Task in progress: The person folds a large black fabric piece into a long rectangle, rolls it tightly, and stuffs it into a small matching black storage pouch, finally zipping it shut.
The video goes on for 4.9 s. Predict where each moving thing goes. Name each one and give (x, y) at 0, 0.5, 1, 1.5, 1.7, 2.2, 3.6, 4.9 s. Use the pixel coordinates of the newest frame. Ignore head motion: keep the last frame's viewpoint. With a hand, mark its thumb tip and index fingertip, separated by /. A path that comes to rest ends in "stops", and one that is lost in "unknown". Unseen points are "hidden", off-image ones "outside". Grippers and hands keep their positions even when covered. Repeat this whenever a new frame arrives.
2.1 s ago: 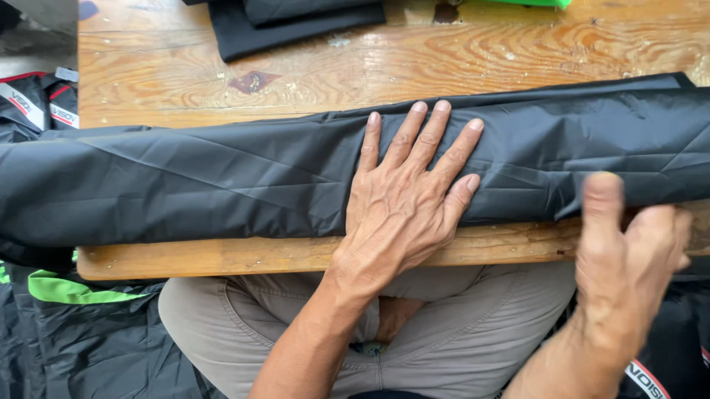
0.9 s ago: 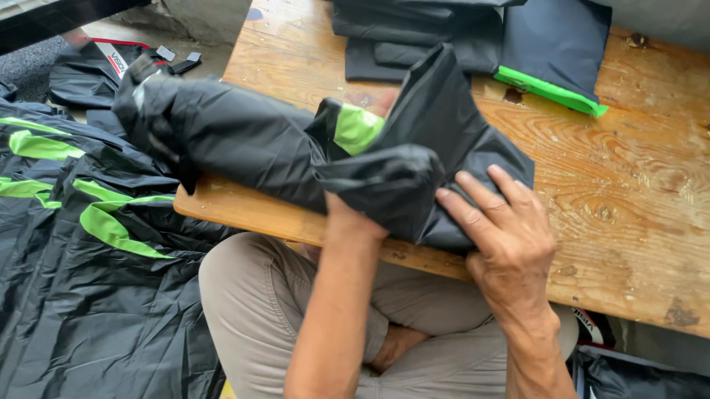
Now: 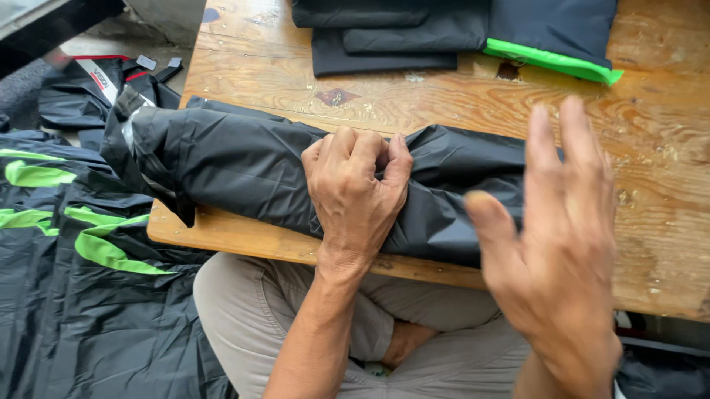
black fabric piece with green trim: (305, 177) (310, 179) (356, 195) (451, 166) (459, 180) (465, 185) (500, 236) (557, 164)
left hand: (399, 142)/(386, 170) (380, 139)/(370, 112) (304, 233)/(233, 230) (376, 248)/(395, 204) (408, 178)/(363, 76) (446, 161)/(437, 158) (481, 220)/(512, 222) (549, 137)/(519, 108)
right hand: (480, 208)/(543, 117) (401, 197)/(400, 144) (399, 200)/(397, 154) (413, 226)/(406, 191) (420, 235)/(415, 207) (435, 228)/(443, 227) (572, 226)/(644, 205) (604, 146)/(631, 128)

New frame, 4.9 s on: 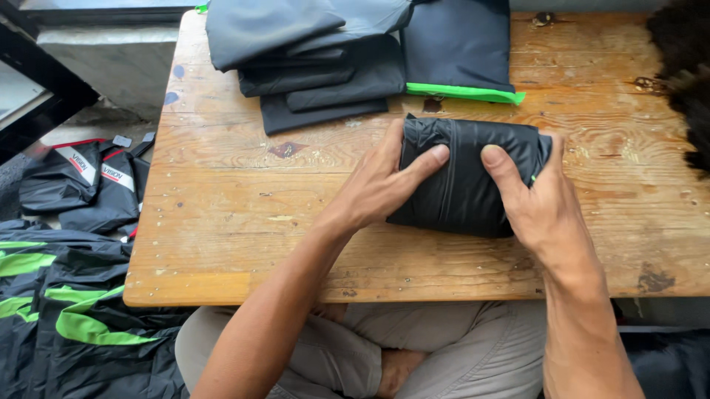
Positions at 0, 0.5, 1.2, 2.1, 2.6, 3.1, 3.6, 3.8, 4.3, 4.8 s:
black fabric piece with green trim: (468, 177) (441, 198) (469, 215) (431, 210) (416, 183) (413, 212) (403, 209) (387, 189) (432, 222) (461, 219)
black VISION pouch with green zipper: (272, 22) (272, 22) (272, 22) (272, 22) (272, 22) (272, 22) (272, 22) (272, 22) (261, 125) (190, 251)
left hand: (445, 159)/(431, 138) (434, 144)/(427, 154) (439, 155)/(423, 170) (426, 135)/(414, 158) (408, 123)/(391, 142) (407, 130)/(389, 152) (391, 109)/(374, 110) (271, 58)/outside (205, 164)/(218, 175) (295, 219)/(252, 213)
right hand: (496, 158)/(523, 140) (465, 145)/(479, 163) (446, 148)/(472, 170) (440, 127)/(445, 162) (414, 116)/(443, 159) (430, 220)/(442, 200) (414, 202)/(406, 196) (406, 192)/(392, 198) (452, 219)/(420, 201) (492, 213)/(481, 211)

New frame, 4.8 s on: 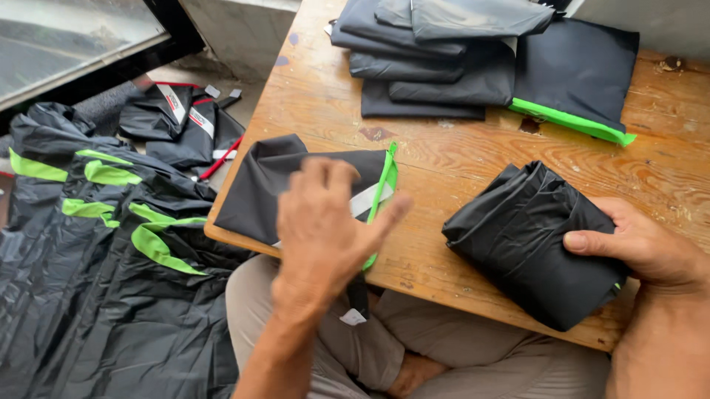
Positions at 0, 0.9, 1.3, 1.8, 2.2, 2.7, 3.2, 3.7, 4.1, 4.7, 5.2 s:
black fabric piece with green trim: (532, 244) (527, 215) (542, 215) (553, 214) (541, 218) (553, 231) (539, 224) (555, 230) (554, 236) (566, 246) (549, 198)
black VISION pouch with green zipper: (300, 199) (455, 112) (499, 102) (528, 101) (531, 112) (535, 112) (548, 119) (530, 142) (528, 137) (552, 144) (479, 111)
left hand: (385, 198)/(348, 182) (486, 176)/(483, 174) (526, 166)/(528, 163) (547, 172)/(546, 169) (545, 155)/(544, 152) (561, 192)/(563, 190) (494, 157)/(406, 109) (562, 206)/(545, 178) (553, 212)/(539, 179) (573, 227)/(548, 178) (532, 183)/(505, 151)
right hand: (572, 245)/(555, 241) (536, 235)/(537, 220) (534, 237)/(549, 189) (541, 233)/(562, 149) (524, 236)/(542, 166) (534, 230)/(554, 150) (557, 214)/(619, 162) (570, 195)/(630, 160) (578, 200)/(626, 172) (584, 208)/(628, 161) (531, 213)/(535, 166)

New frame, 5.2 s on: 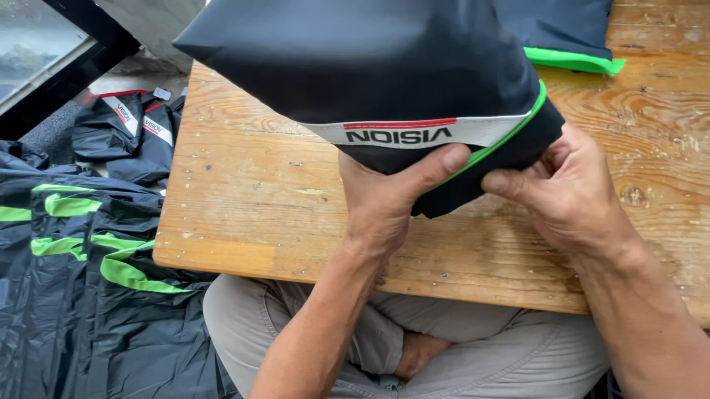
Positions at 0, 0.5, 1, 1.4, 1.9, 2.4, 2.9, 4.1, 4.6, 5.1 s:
black fabric piece with green trim: (499, 166) (565, 119) (461, 174) (452, 176) hidden hidden hidden hidden hidden hidden
black VISION pouch with green zipper: (388, 78) (427, 84) (453, 91) (450, 86) (442, 83) (425, 104) (464, 142) (439, 156) (461, 113) (467, 83)
left hand: (468, 156)/(437, 119) (510, 186)/(513, 146) (420, 150)/(416, 147) (398, 154)/(395, 151) (429, 185)/(414, 181) (473, 228)/(456, 215) (455, 122)/(436, 112) (463, 185)/(467, 177) (485, 145)/(494, 131) (506, 99)/(513, 96)
right hand: (483, 185)/(486, 126) (519, 168)/(602, 107) (486, 181)/(500, 176) (493, 177)/(467, 186) (464, 151)/(471, 156) (505, 140)/(485, 154) (483, 170)/(503, 101) (495, 125)/(510, 126) (437, 233)/(515, 205) (495, 190)/(523, 170)

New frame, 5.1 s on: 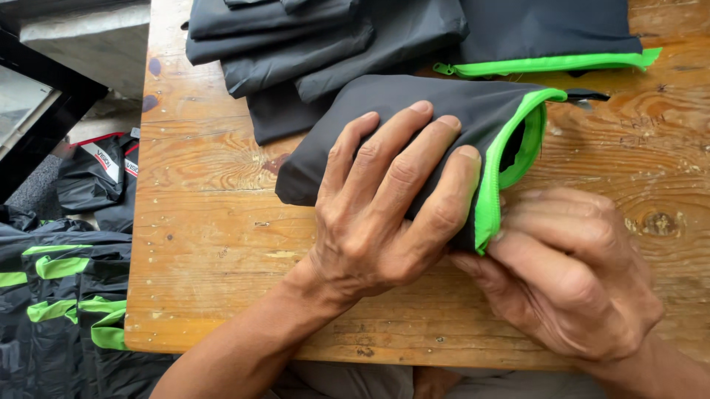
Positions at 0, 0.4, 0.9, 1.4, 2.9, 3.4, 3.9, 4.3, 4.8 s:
black VISION pouch with green zipper: (416, 144) (414, 148) (397, 149) (394, 218) (456, 160) (451, 156) (463, 128) (463, 141) (449, 171)
left hand: (458, 182)/(472, 168) (460, 264)/(486, 263) (441, 275)/(462, 247) (475, 383)/(455, 372) (439, 200)/(379, 148) (377, 170)/(355, 130) (412, 220)/(397, 183) (398, 223)/(401, 154) (375, 227)/(365, 110)
right hand: (472, 262)/(501, 242) (519, 264)/(526, 249) (530, 231)/(531, 235) (566, 142)/(550, 143) (495, 161)/(510, 167) (459, 201)/(483, 141) (489, 226)/(491, 114) (474, 213)/(481, 118) (504, 181)/(518, 77)

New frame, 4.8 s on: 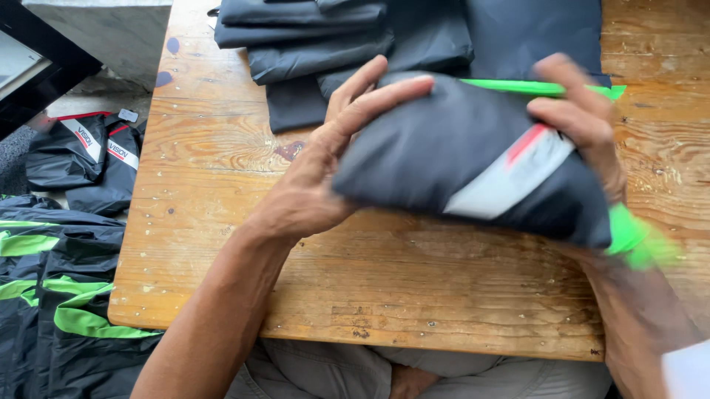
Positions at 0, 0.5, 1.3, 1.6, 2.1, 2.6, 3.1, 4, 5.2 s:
black VISION pouch with green zipper: (472, 161) (461, 167) (467, 171) (455, 152) (467, 153) (468, 151) (469, 156) (477, 176) outside
left hand: (412, 198)/(417, 93) (410, 163)/(372, 95) (444, 192)/(426, 144) (429, 166)/(410, 131) (433, 173)/(409, 130) (437, 178)/(415, 134) (432, 204)/(418, 149) (457, 225)/(442, 140) outside
right hand: (510, 179)/(531, 90) (564, 135)/(587, 89) (619, 139)/(579, 143) (637, 110)/(592, 115) (487, 192)/(486, 136) (486, 187)/(493, 141) (494, 175)/(493, 127) (504, 210)/(502, 142) outside

